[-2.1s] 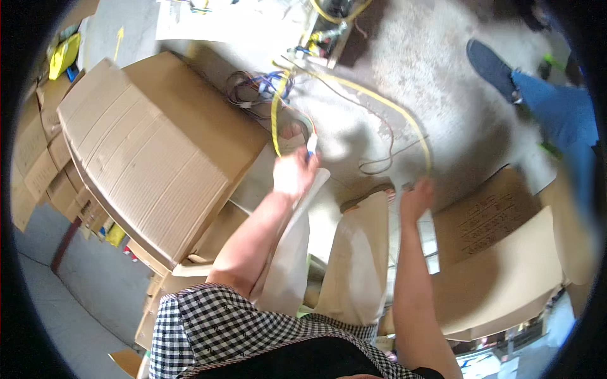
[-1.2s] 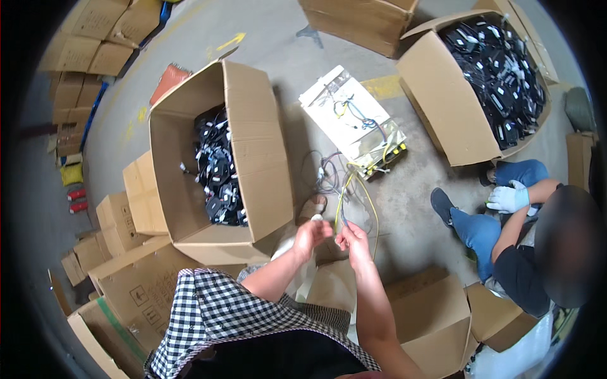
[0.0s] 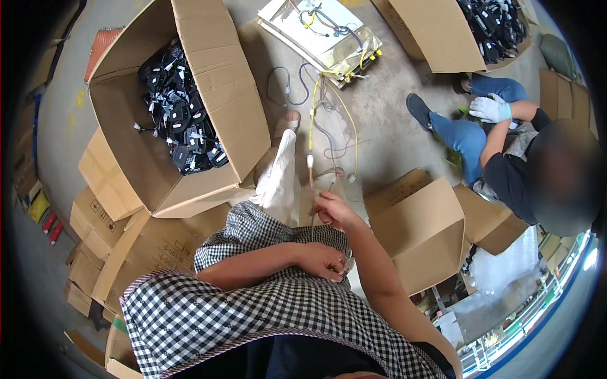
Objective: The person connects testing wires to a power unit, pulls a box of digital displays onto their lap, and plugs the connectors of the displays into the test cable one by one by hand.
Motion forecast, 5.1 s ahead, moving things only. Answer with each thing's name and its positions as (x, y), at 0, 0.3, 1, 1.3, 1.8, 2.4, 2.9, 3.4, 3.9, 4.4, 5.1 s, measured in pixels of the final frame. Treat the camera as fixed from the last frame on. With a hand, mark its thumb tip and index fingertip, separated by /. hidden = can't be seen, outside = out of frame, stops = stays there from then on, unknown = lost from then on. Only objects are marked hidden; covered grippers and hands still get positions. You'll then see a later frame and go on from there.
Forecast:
multicolored test cable with white connectors: (313, 204) (326, 220) (363, 303) (413, 288) (492, 332) (468, 334) (507, 291) (480, 24) hidden hidden hidden
left hand: (337, 280)/(336, 276) (338, 281)/(326, 276) (340, 265)/(331, 259) (364, 259)/(343, 249) (483, 201)/(500, 212) (423, 350)/(418, 336) (446, 266)/(443, 227) outside unknown
right hand: (315, 200)/(316, 199) (321, 227)/(323, 224) (387, 324)/(393, 314) (450, 296)/(475, 307) (482, 378)/outside (513, 337)/(510, 310) (556, 283)/(561, 258) (555, 204)/(551, 114) (541, 53)/(520, 35) outside unknown

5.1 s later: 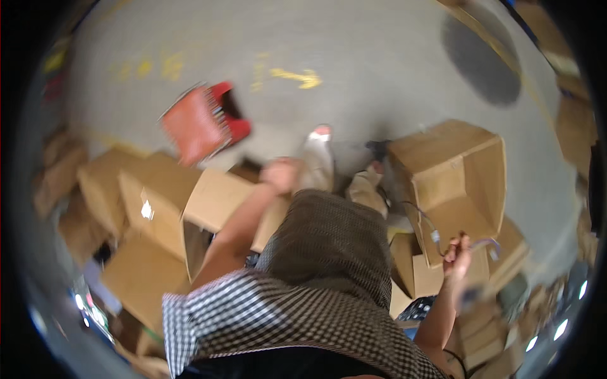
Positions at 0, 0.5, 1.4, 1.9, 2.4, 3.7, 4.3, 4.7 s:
multicolored test cable with white connectors: (440, 248) (410, 266) (480, 298) (367, 374) (370, 373) (402, 345) outside (336, 375)
red stool with padded seat: (201, 123) (186, 125) (274, 165) (336, 182) (412, 214) (438, 327) hidden hidden
left hand: (297, 180)/(297, 171) (214, 168)/(214, 165) (319, 202)/(326, 188) (379, 224)/(381, 219) (425, 248)/(423, 237) (468, 315)/(469, 316) (446, 342)/(444, 340) (459, 340)/(456, 339)
right hand: (465, 239)/(461, 233) (439, 278)/(432, 276) (475, 307)/(472, 300) outside outside (405, 340)/(405, 344) outside outside

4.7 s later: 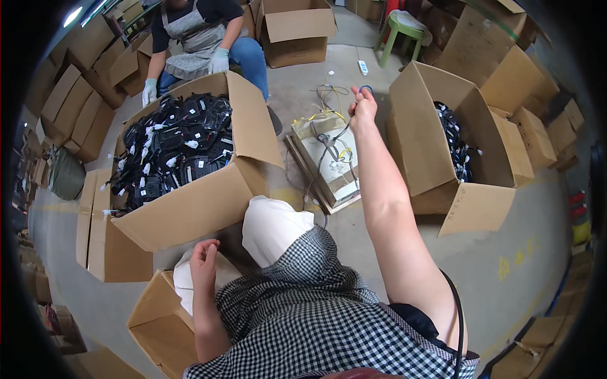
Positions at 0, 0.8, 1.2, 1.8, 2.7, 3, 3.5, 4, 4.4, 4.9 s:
multicolored test cable with white connectors: (337, 139) (334, 138) (333, 138) (257, 257) (280, 246) (289, 238) (290, 250) (299, 240) (298, 240) (302, 235)
left hand: (212, 245)/(215, 243) (208, 248)/(211, 246) (215, 245)/(218, 244) (197, 245)/(217, 232) (208, 261)/(220, 266) (217, 260)/(228, 265) (224, 277)/(234, 282) (240, 265)/(248, 272) (243, 264)/(252, 271) (243, 261)/(253, 268)
right hand: (357, 93)/(362, 88) (359, 87)/(362, 82) (353, 90)/(354, 85) (287, 253)/(270, 254) (432, 301)/(393, 297) (461, 209)/(434, 162) (515, 164)/(525, 124) (515, 136)/(535, 93) (521, 145)/(552, 106) (346, 134)/(348, 110)

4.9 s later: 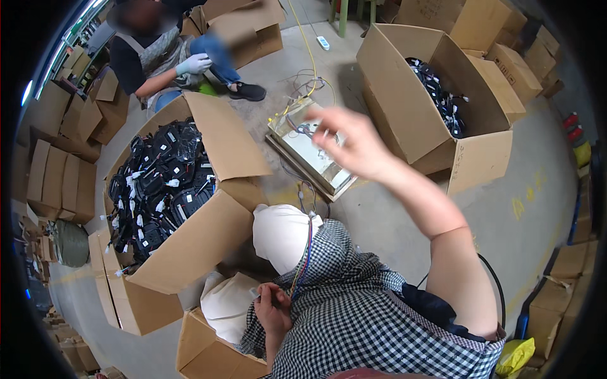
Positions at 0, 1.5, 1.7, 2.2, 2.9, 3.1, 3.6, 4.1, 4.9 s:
multicolored test cable with white connectors: (309, 244) (280, 262) (235, 234) (244, 237) (243, 93) (257, 77) (372, 175) (386, 201) (366, 243)
left hand: (262, 286)/(273, 289) outside outside (163, 343)/(171, 341) (237, 283)/(238, 281) (242, 281)/(241, 278) (244, 282)/(244, 280) (206, 286)/(216, 284) (238, 281)/(249, 275)
right hand: (320, 143)/(314, 115) (283, 210)/(282, 210) (290, 155)/(288, 146) (285, 181)/(282, 185) (252, 105)/(250, 92) (266, 80)/(265, 64) (470, 122)/(487, 91) (459, 167)/(461, 158) (394, 259)/(397, 259)

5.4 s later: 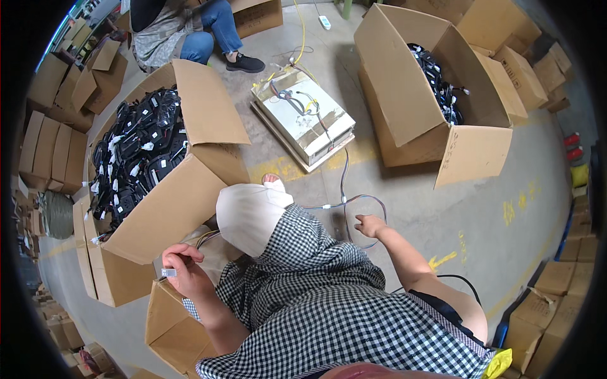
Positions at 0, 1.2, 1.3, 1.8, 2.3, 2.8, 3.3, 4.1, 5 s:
left hand: (168, 256)/(184, 250) (191, 251)/(205, 248) (193, 252)/(207, 248) (208, 249)/(217, 243) (214, 248)/(223, 243) (217, 248)/(225, 243) (223, 245)/(232, 243) (228, 246)/(234, 244) (230, 245)/(235, 245)
right hand: (356, 227)/(356, 217) (348, 237)/(348, 230) (349, 237)/(349, 230) unknown

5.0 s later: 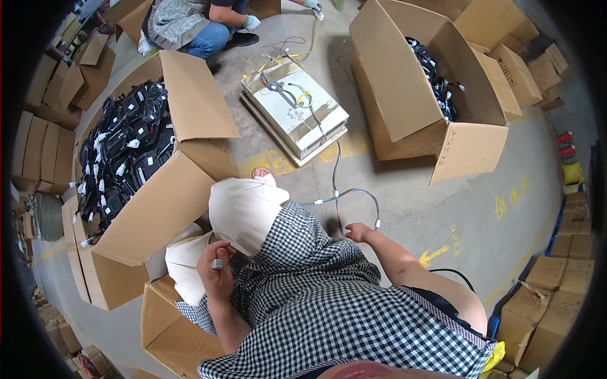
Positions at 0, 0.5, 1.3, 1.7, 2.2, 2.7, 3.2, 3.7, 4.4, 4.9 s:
multicolored test cable with white connectors: (353, 189) (352, 189) (348, 186) (336, 188) (271, 192) (239, 132) (240, 174) (249, 173) (282, 150) (312, 145)
cardboard box full of black displays: (148, 159) (148, 159) (148, 159) (148, 159) (148, 159) (148, 159) (148, 159) (133, 165) (167, 197) (157, 209)
black digital display with wire connector: (115, 143) (115, 143) (115, 143) (115, 143) (115, 143) (115, 143) (115, 143) (115, 143) (115, 143) (157, 184)
left hand: (222, 247)/(227, 246) (224, 247)/(229, 246) (227, 244)/(230, 243) (197, 238)/(203, 238) (166, 233)/(167, 214) (135, 203)/(140, 200) (138, 183)/(144, 182) (196, 128)/(194, 138) (221, 279)/(214, 284) (136, 232)/(140, 230)

